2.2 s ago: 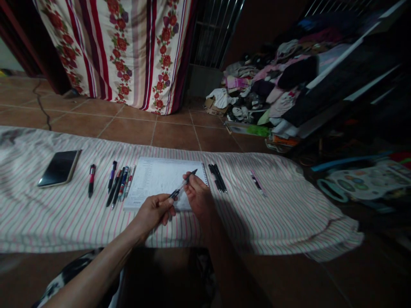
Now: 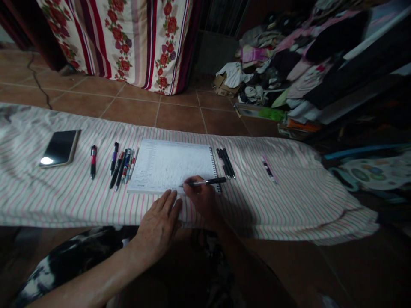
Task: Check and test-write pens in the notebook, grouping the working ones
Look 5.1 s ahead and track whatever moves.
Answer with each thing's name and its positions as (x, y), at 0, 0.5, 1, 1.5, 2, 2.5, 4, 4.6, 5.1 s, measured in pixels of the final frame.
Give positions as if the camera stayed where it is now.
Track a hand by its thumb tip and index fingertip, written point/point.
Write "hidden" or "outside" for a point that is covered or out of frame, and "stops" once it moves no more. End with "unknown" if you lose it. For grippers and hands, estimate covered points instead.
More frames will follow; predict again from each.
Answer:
black and clear pen: (204, 182) (200, 182) (206, 182) (201, 181) (199, 181) (202, 183) (242, 162) (235, 161) (233, 160)
left hand: (178, 221)/(182, 202) (176, 217)/(181, 202) (176, 217)/(180, 202) (176, 216)/(180, 202) (177, 215)/(180, 202) (176, 215)/(180, 202) (176, 213)/(181, 203) (176, 212)/(181, 203) (179, 210)/(182, 203)
right hand: (185, 184)/(185, 184) (182, 183)/(182, 183) (187, 180)/(186, 180) (183, 182)/(183, 182) (182, 181)/(182, 181) (185, 179)/(183, 180) (237, 171)/(237, 167) (239, 172)/(234, 167) (236, 167)/(233, 163)

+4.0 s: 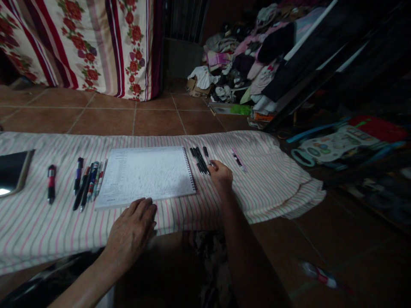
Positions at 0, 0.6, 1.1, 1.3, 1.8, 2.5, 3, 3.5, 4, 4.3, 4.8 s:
black and clear pen: (208, 157) (203, 157) (200, 157) (196, 158) stops
purple pen: (78, 174) (78, 174) (78, 174) (78, 174) (78, 174) (78, 174) (77, 171) (77, 171) (83, 159) (114, 166) (150, 175)
left hand: (151, 220)/(156, 208) (151, 219)/(157, 208) (153, 216)/(157, 208) (152, 213)/(156, 207) (136, 203)/(143, 199) (66, 184)/(72, 179) (71, 180)/(77, 182) (76, 181)/(79, 183) (91, 169)/(93, 172) (118, 173)/(120, 175) (144, 183)/(147, 188)
right hand: (209, 166)/(210, 162) (211, 167)/(207, 163) (207, 163)/(205, 159) (196, 161)/(194, 157) (170, 163)/(166, 159) (154, 168)/(149, 165) (151, 168)/(146, 166) (151, 168)/(146, 166) (149, 167)/(146, 162) (148, 169)/(145, 166) (159, 161)/(154, 165)

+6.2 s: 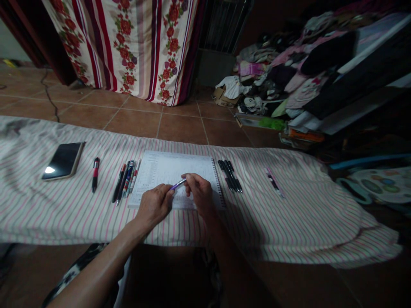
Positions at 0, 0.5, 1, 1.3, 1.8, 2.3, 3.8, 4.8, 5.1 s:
purple pen: (178, 185) (154, 172) (149, 172) (151, 172) (152, 172) (163, 180) (170, 184) stops
black pen grip section: hidden (158, 189) (164, 181) (164, 182) (166, 182) (179, 177) (178, 179) stops
left hand: (172, 191)/(174, 195) (158, 173)/(159, 173) (157, 171)/(154, 173) (158, 172)/(154, 173) (161, 174)/(161, 169) (170, 184)/(172, 176) (169, 189)/(170, 183) stops
right hand: (187, 174)/(181, 178) (182, 177)/(177, 176) (174, 183)/(169, 184) (172, 186)/(168, 189) (172, 186)/(169, 190) (189, 174)/(185, 175) stops

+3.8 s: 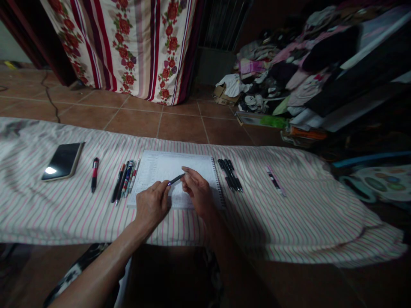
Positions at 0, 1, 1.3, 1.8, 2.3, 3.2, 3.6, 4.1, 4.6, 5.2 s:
purple pen: (169, 184) (170, 185) (171, 185) (170, 185) (169, 185) (174, 185) (176, 186) (180, 190) stops
small silver pen tip: (184, 175) (184, 177) (185, 177) (186, 176) (195, 175) (199, 177) hidden hidden hidden hidden
black pen grip section: (177, 179) (177, 181) (177, 181) (177, 182) (175, 180) (180, 181) (183, 183) (187, 188) stops
left hand: (168, 188)/(169, 183) (169, 189)/(169, 185) (170, 190)/(170, 185) (169, 190)/(169, 185) (168, 189)/(168, 184) (173, 189)/(172, 187) (175, 191)/(175, 187) (180, 194)/(179, 192) (178, 191)/(178, 184) (179, 193)/(180, 192)
right hand: (185, 176)/(182, 171) (185, 176)/(183, 171) (185, 176)/(183, 174) (190, 174)/(186, 172) (195, 174)/(196, 174) (202, 182)/(197, 176) (197, 181)/(193, 181) (195, 183)/(193, 186) (195, 182)/(191, 184) (188, 183)/(188, 186)

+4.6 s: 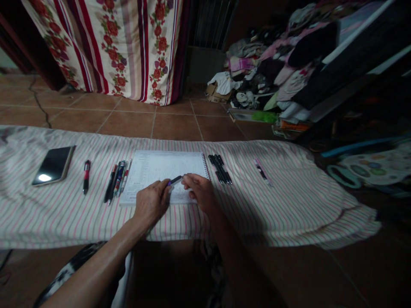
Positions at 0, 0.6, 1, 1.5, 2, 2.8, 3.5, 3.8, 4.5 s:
right hand: (184, 177)/(182, 180) (178, 178)/(179, 181) (176, 176)/(176, 182) (176, 177)/(178, 186) stops

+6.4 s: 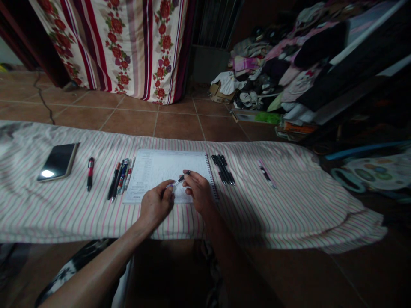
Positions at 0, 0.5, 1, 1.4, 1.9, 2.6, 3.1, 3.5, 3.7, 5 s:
purple pen: (171, 187) (164, 190) (160, 190) (158, 191) (155, 192) (153, 188) (155, 188) (156, 189) (158, 189) (156, 185)
black pen grip section: (181, 178) (183, 177) (185, 174) (184, 174) (189, 172) (203, 167) (192, 170) (191, 168) (192, 169) hidden
thin pen ink refill: (176, 183) (174, 184) (174, 183) (173, 184) (174, 184) (171, 179) (172, 180) (174, 179) (173, 182) (186, 169)
left hand: (171, 188)/(173, 184) (167, 190)/(169, 186) (165, 189)/(167, 186) (164, 190)/(164, 187) (160, 191)/(161, 188) (158, 187)/(158, 184) (160, 187)/(158, 185) (162, 187)/(160, 184) (163, 187)/(161, 185) (159, 185)/(159, 182)
right hand: (185, 174)/(183, 172) (185, 173)/(186, 170) (188, 171)/(189, 169) (187, 172)/(189, 169) (192, 169)/(194, 167) (203, 170)/(202, 164) (199, 173)/(194, 166) (190, 173)/(188, 168) (176, 183)/(173, 177) (188, 167)/(186, 165)

